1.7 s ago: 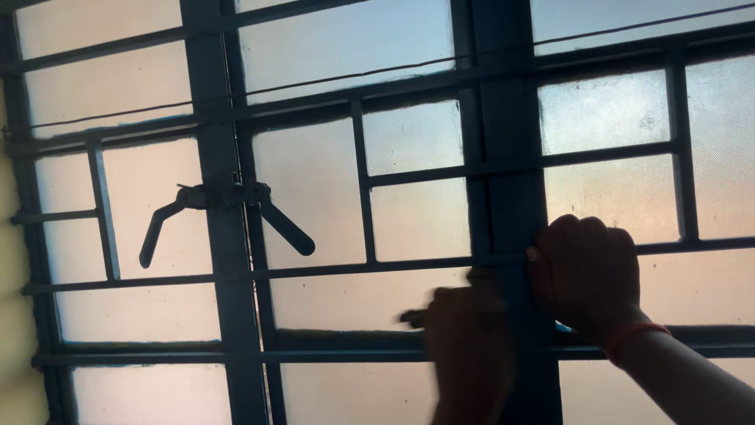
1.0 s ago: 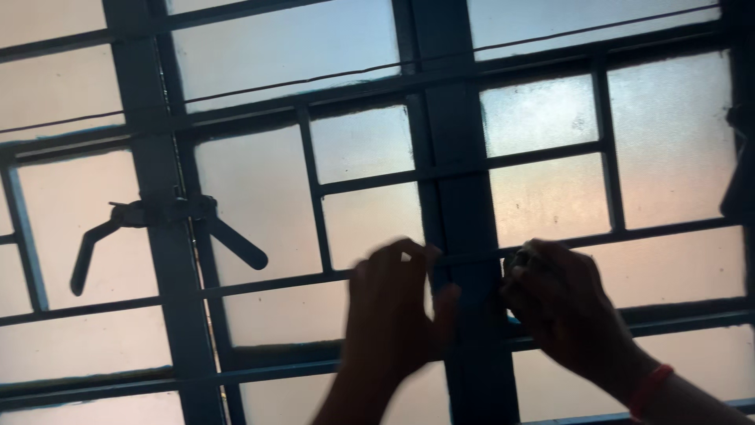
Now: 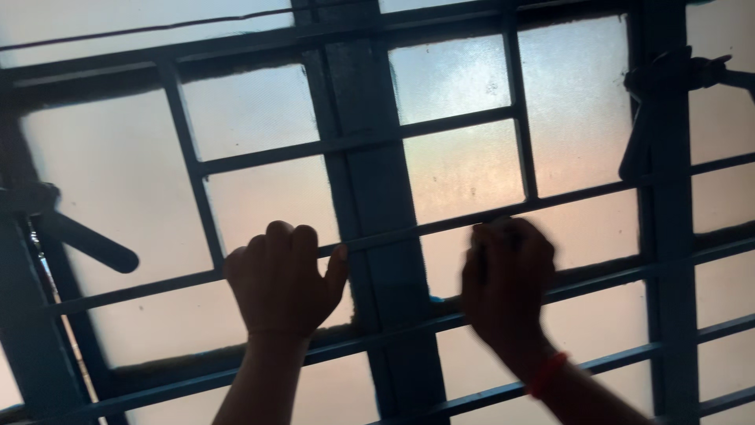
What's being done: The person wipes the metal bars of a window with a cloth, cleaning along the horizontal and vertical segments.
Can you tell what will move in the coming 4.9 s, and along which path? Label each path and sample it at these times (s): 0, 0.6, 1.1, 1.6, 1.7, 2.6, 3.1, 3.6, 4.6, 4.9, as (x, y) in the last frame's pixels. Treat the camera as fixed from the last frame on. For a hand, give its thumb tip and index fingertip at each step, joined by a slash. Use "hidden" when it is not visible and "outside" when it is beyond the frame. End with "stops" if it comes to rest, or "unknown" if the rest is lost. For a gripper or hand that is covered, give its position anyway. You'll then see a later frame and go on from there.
small dark cloth: (495, 240) (616, 222) (451, 253) (600, 220) (559, 232) (621, 220) (431, 258) (599, 221) (572, 224) (590, 225)
right hand: (464, 260)/(474, 233) (590, 231)/(610, 210) (452, 285)/(459, 259) (576, 226)/(596, 210) (535, 235)/(554, 220) (609, 228)/(629, 205) (425, 289)/(434, 258) (581, 234)/(591, 214) (561, 242)/(571, 221) (567, 236)/(583, 219)

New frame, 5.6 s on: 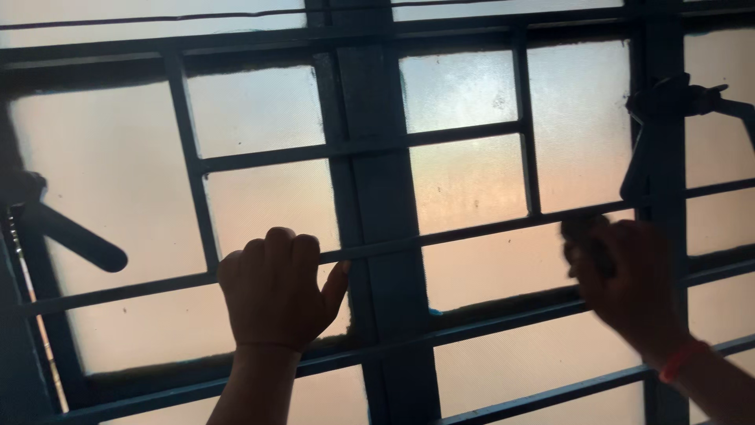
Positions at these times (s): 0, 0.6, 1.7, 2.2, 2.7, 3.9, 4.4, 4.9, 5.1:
small dark cloth: (586, 241) (434, 265) (436, 267) (614, 234) (441, 270) (600, 237) (447, 273) (594, 235) (606, 238)
right hand: (574, 259)/(579, 235) (435, 296)/(448, 270) (434, 299)/(446, 272) (591, 246)/(598, 232) (441, 301)/(450, 274) (580, 253)/(589, 237) (453, 300)/(460, 280) (575, 252)/(587, 234) (587, 255)/(599, 238)

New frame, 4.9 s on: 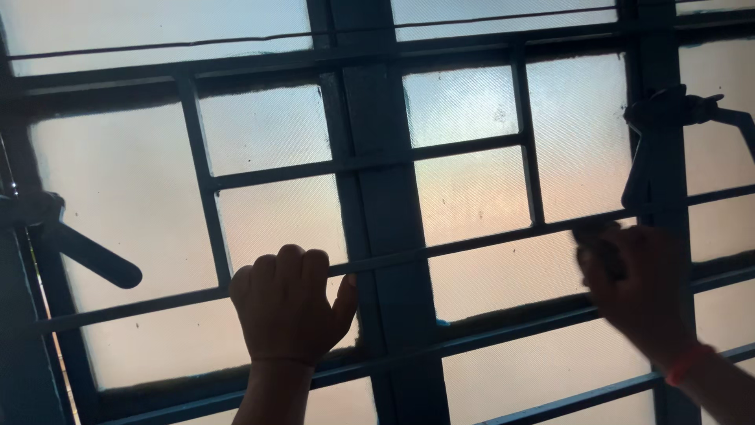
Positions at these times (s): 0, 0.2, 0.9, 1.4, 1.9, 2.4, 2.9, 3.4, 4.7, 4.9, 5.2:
small dark cloth: (598, 244) (611, 248) (527, 258) (572, 254) (471, 272) (605, 248) (482, 268) (581, 255) (456, 285) (441, 281) (588, 246)
right hand: (580, 262)/(591, 244) (592, 264)/(603, 248) (519, 279)/(528, 262) (562, 273)/(573, 258) (471, 306)/(478, 281) (587, 260)/(603, 246) (479, 299)/(485, 278) (566, 275)/(580, 260) (458, 315)/(466, 292) (444, 317)/(449, 292) (575, 262)/(586, 247)

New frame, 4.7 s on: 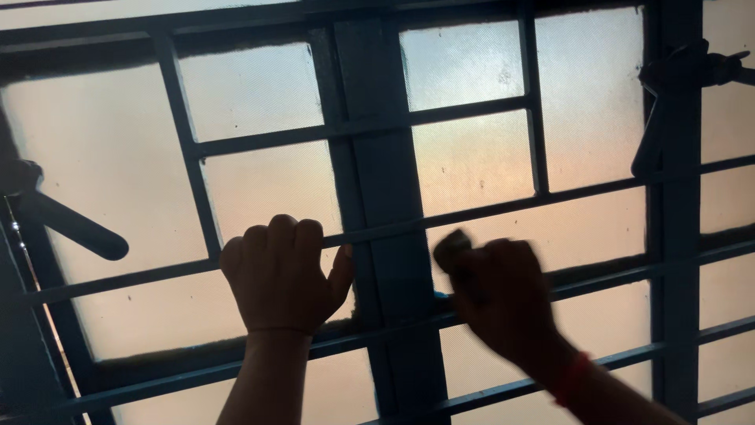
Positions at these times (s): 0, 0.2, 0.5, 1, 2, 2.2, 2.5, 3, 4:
small dark cloth: (454, 255) (439, 251) (592, 215) (472, 252) (530, 241) (443, 254) (522, 228) (559, 228) (576, 224)
right hand: (456, 286)/(464, 262) (441, 287)/(447, 262) (577, 231)/(589, 216) (469, 283)/(480, 255) (517, 266)/(533, 243) (446, 289)/(455, 262) (508, 252)/(521, 226) (540, 244)/(557, 230) (561, 245)/(576, 227)

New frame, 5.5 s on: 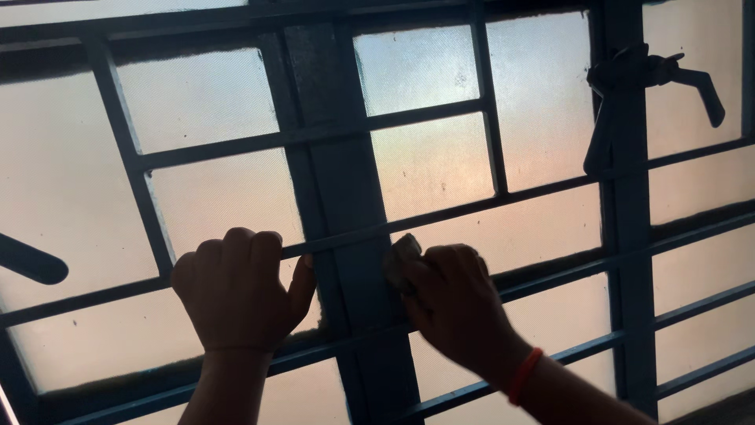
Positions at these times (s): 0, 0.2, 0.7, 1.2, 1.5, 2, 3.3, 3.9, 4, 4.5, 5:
small dark cloth: (403, 260) (474, 235) (507, 236) (474, 231) (565, 217) (424, 252) (540, 215) (428, 250) (404, 254) (586, 207) (415, 255)
right hand: (406, 293)/(408, 268) (469, 261)/(477, 241) (494, 260)/(507, 239) (465, 255)/(475, 237) (543, 227)/(554, 208) (428, 286)/(433, 261) (525, 232)/(534, 211) (426, 279)/(436, 256) (403, 284)/(414, 260) (562, 216)/(575, 204) (414, 287)/(426, 266)

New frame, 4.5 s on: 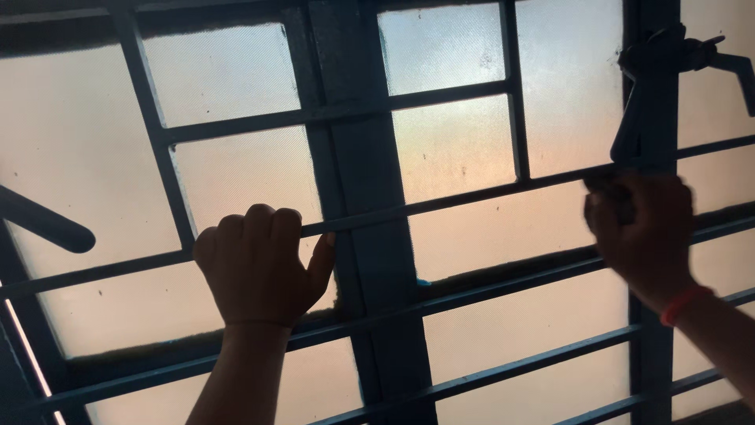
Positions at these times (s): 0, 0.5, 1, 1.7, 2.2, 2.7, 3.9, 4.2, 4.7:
small dark cloth: (609, 196) (431, 238) (592, 198) (421, 237) (608, 201) (420, 235) (435, 234) (586, 201) (444, 231)
right hand: (583, 205)/(598, 193) (430, 270)/(442, 250) (572, 208)/(590, 196) (416, 264)/(429, 243) (590, 204)/(610, 193) (412, 263)/(427, 245) (432, 265)/(446, 241) (570, 220)/(587, 200) (433, 259)/(445, 244)

